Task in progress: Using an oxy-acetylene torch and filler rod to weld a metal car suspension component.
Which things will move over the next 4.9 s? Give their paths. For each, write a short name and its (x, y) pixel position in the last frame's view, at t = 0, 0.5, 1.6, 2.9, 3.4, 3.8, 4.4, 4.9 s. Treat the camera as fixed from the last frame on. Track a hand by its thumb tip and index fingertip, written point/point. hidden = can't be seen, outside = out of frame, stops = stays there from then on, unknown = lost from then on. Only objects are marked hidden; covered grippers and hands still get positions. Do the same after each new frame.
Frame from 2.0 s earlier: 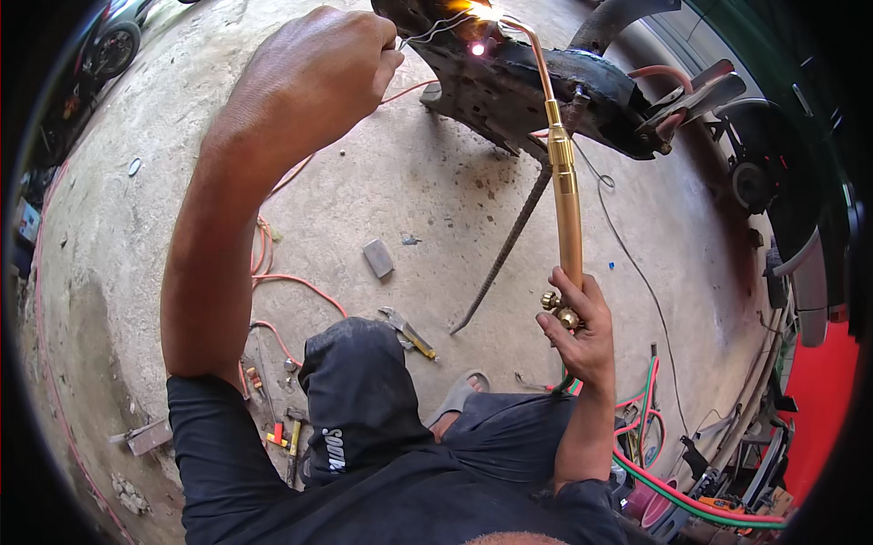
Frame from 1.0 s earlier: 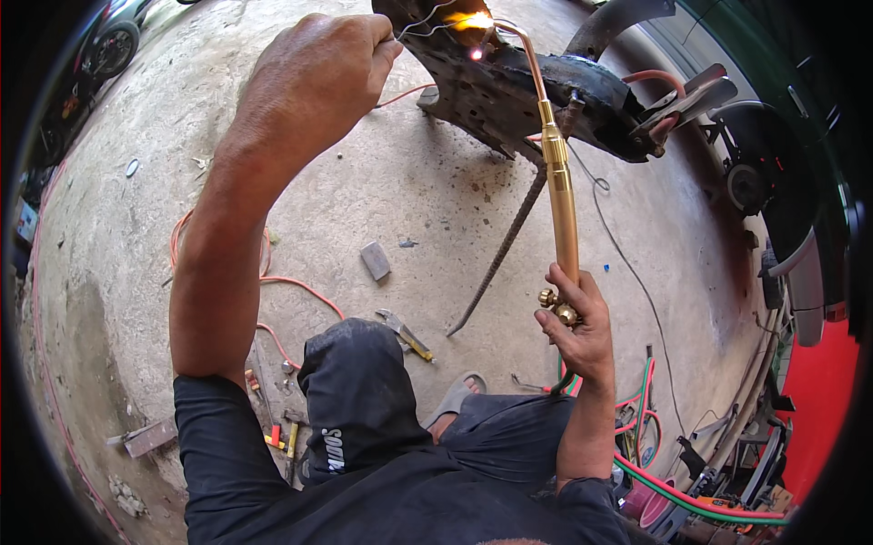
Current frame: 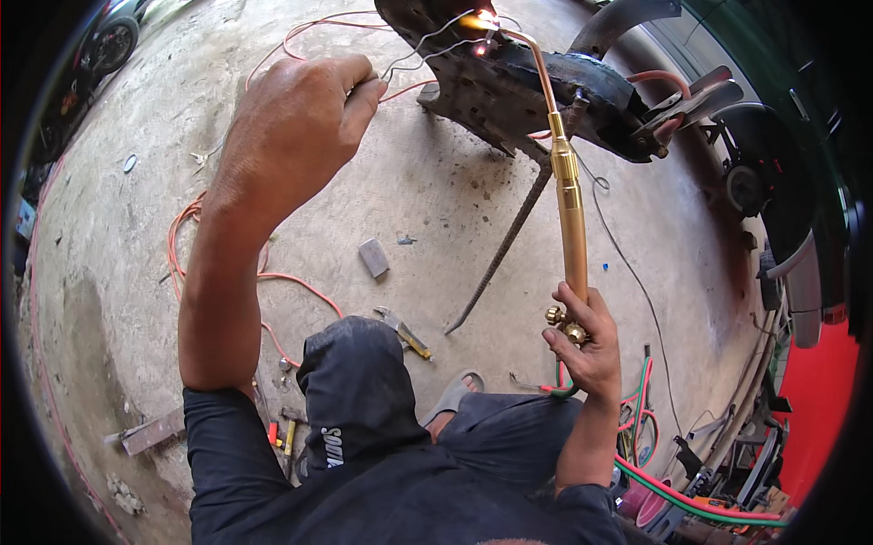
brass oxy-acetylene torch: (566, 180) (562, 194) (558, 192) (556, 190) (554, 190) (640, 182) (662, 211) (662, 218)
bent thin filler wire: (426, 48) (423, 71) (421, 71) (425, 70) (414, 54) (409, 95) (445, 46) (484, 75)
left hand: (377, 81)/(356, 91) (387, 101)/(365, 113) (382, 106)/(363, 114) (390, 100)/(368, 110) (378, 92)/(362, 91) (356, 134)/(364, 121) (375, 80)/(374, 63) (392, 59)/(415, 31)
right hand: (544, 336)/(556, 285) (549, 356)/(559, 303) (543, 355)/(557, 302) (539, 356)/(555, 299) (538, 355)/(554, 299) (562, 357)/(591, 305) (570, 375)/(608, 327) (567, 380)/(602, 332)

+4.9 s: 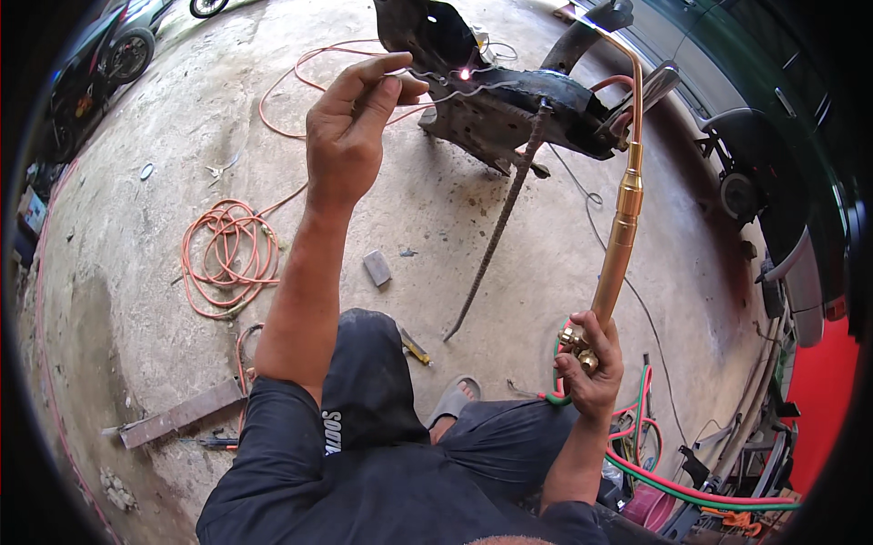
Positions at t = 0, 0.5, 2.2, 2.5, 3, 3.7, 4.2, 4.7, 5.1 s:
brass oxy-acetylene torch: (629, 204) (617, 200) (657, 312) (622, 281) (645, 288) (625, 316) (478, 278) (381, 316) (301, 254)
bent thin filler wire: (457, 90) (433, 115) hidden hidden hidden hidden hidden hidden hidden
left hand: (390, 80)/(406, 59) (390, 138)/(387, 141) (307, 340)/(299, 330) (256, 408)/(249, 403) (305, 439)/(296, 437) (194, 316)/(192, 313) (315, 295)/(317, 275) (338, 315)/(361, 256) (290, 249)/(303, 218)
right hand: (552, 361)/(581, 312) (546, 357)/(573, 312) (579, 453)/(616, 406) (572, 414)/(602, 366) (589, 396)/(620, 355) (552, 390)/(598, 336) (482, 406)/(482, 390) (445, 410)/(433, 403) (475, 404)/(488, 325)

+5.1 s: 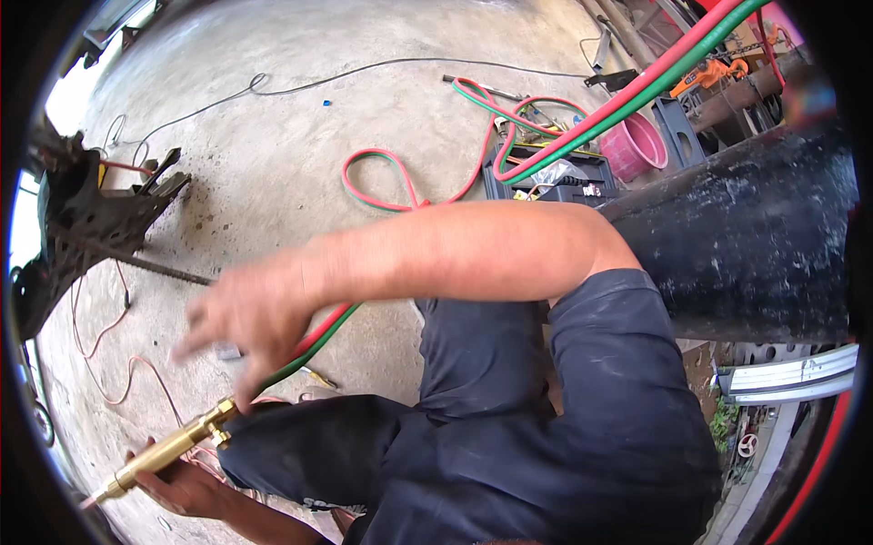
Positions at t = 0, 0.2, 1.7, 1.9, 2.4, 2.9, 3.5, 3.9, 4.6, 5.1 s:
brass oxy-acetylene torch: (147, 463) (170, 462) (180, 444) (176, 449) (163, 474) (187, 503) (189, 478) (199, 498) (183, 486) (188, 488)
steel pry bar: hidden hidden hidden hidden hidden (552, 69) (355, 208) (340, 289) stops
clear plastic bottle with blue cap: hidden hidden (466, 192) (466, 192) (466, 192) (466, 192) (466, 192) (460, 230) (471, 214) (480, 216)
left hand: (136, 476)/(128, 449) (145, 468)/(148, 450) (155, 379)/(153, 393) (144, 384)/(141, 398) (151, 441)/(146, 457) (169, 492)/(166, 497) (161, 482)/(169, 470) (170, 503)/(178, 489) (161, 488)/(168, 474) (176, 497)/(176, 476)
right hand: (252, 397)/(185, 346) (317, 141)/(323, 127) (554, 138)/(554, 131) (552, 141)/(551, 139) (559, 136)/(559, 132) (554, 71)/(547, 69) (350, 204)/(344, 201) (437, 177)/(449, 173) (490, 182)/(503, 171) (498, 200)/(522, 187)

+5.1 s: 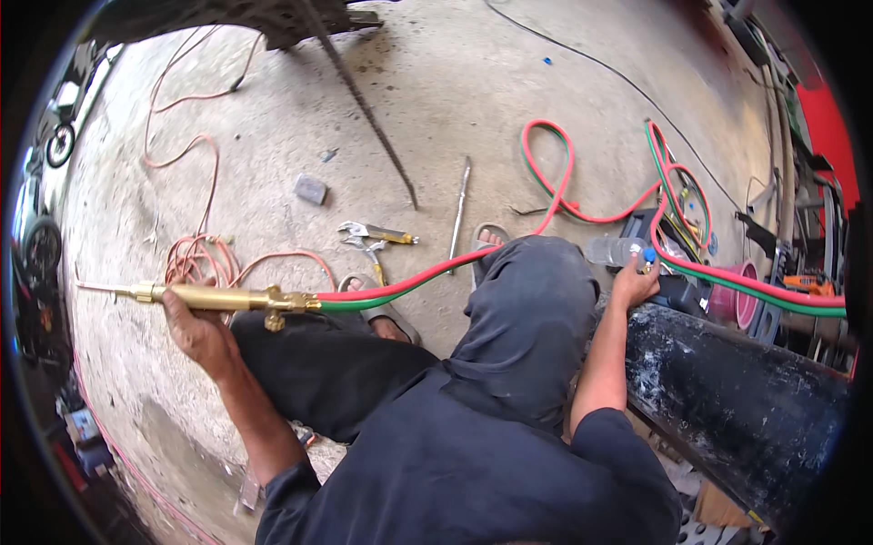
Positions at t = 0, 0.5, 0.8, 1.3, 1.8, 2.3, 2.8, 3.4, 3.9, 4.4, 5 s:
brass oxy-acetylene torch: (184, 296) (169, 184) (235, 62) (307, 69) (387, 41) outside (306, 12) stops
steel pry bar: (460, 214) (460, 214) (460, 214) (460, 214) (466, 206) (389, 215) (148, 94) (162, 58) (170, 59) stops
clear plastic bottle with blue cap: (614, 252) (651, 312) (651, 312) hidden hidden hidden hidden hidden hidden hidden hidden
left hand: (164, 298)/(179, 276) (193, 220)/(197, 229) (278, 57)/(274, 104) (375, 170)/(375, 170) (461, 242)/(456, 237) (372, 272)/(370, 257) (157, 184)/(140, 160) (166, 137)/(152, 105) (169, 136)/(157, 103) stops
right hand: (634, 252)/(657, 257) (392, 381)/(398, 279) (420, 322)/(449, 193) (455, 258)/(427, 165) (510, 260)/(462, 154) (435, 133)/(419, 72) (399, 129)/(386, 84) (385, 135)/(372, 91) stops

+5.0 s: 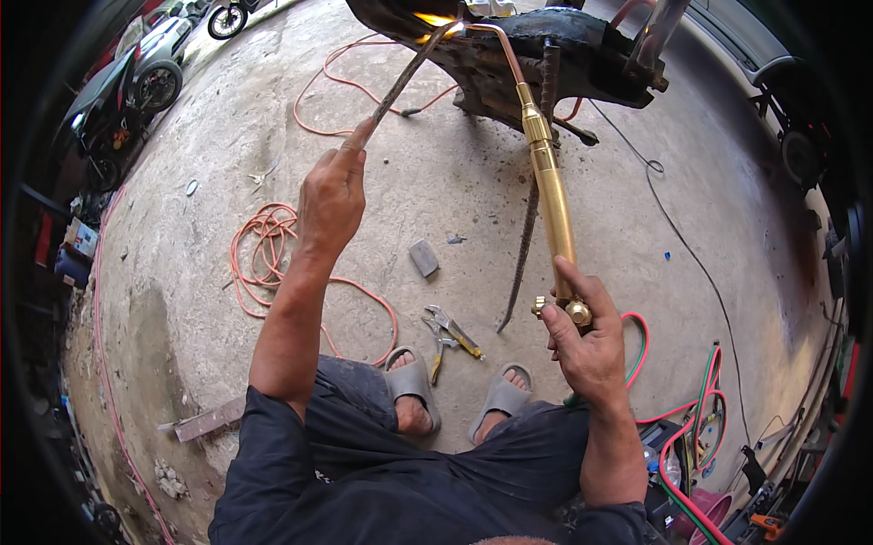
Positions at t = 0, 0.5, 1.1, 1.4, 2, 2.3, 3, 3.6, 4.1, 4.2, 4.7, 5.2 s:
brass oxy-acetylene torch: (542, 153) (551, 148) (552, 148) (569, 147) (573, 137) (567, 129) (599, 126) (547, 153) (540, 152) (539, 151) (535, 153) (546, 149)
steel pry bar: (404, 82) (400, 72) (397, 76) (395, 83) (333, 147) (352, 239) (333, 215) (372, 105) (380, 108) (382, 102) (398, 95) (404, 105)
left hand: (362, 153)/(370, 117) (359, 153)/(367, 115) (360, 158)/(367, 119) (360, 160)/(369, 120) (353, 234)/(350, 220) (371, 293)/(364, 274) (348, 283)/(349, 266) (357, 202)/(352, 164) (366, 203)/(364, 166) (366, 201)/(365, 163) stops
right hand: (540, 314)/(555, 264) (543, 315)/(561, 265) (545, 319)/(563, 268) (552, 322)/(574, 269) (561, 327)/(581, 273) (566, 341)/(582, 284) (578, 334)/(596, 279) (545, 309)/(559, 263) (539, 308)/(553, 262) (539, 309)/(554, 262) (538, 307)/(552, 261) (541, 312)/(558, 263)

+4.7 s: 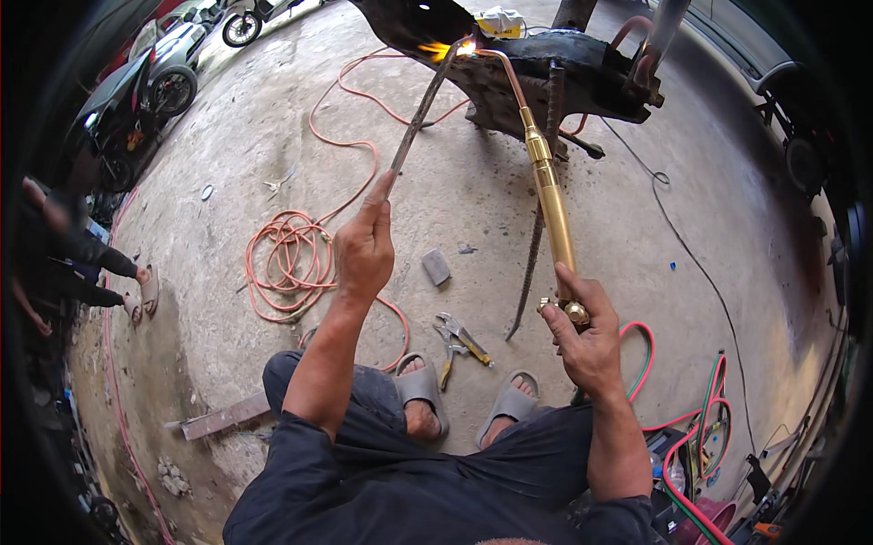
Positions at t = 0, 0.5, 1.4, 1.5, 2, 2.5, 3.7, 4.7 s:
brass oxy-acetylene torch: (542, 166) (552, 163) (581, 158) (580, 160) (578, 162) (561, 165) (546, 168) (546, 168)
right hand: (544, 310)/(557, 267) (547, 315)/(563, 269) (561, 323)/(582, 276) (561, 324)/(581, 277) (560, 322)/(580, 275) (554, 318)/(570, 273) (548, 313)/(560, 268) (549, 313)/(559, 266)

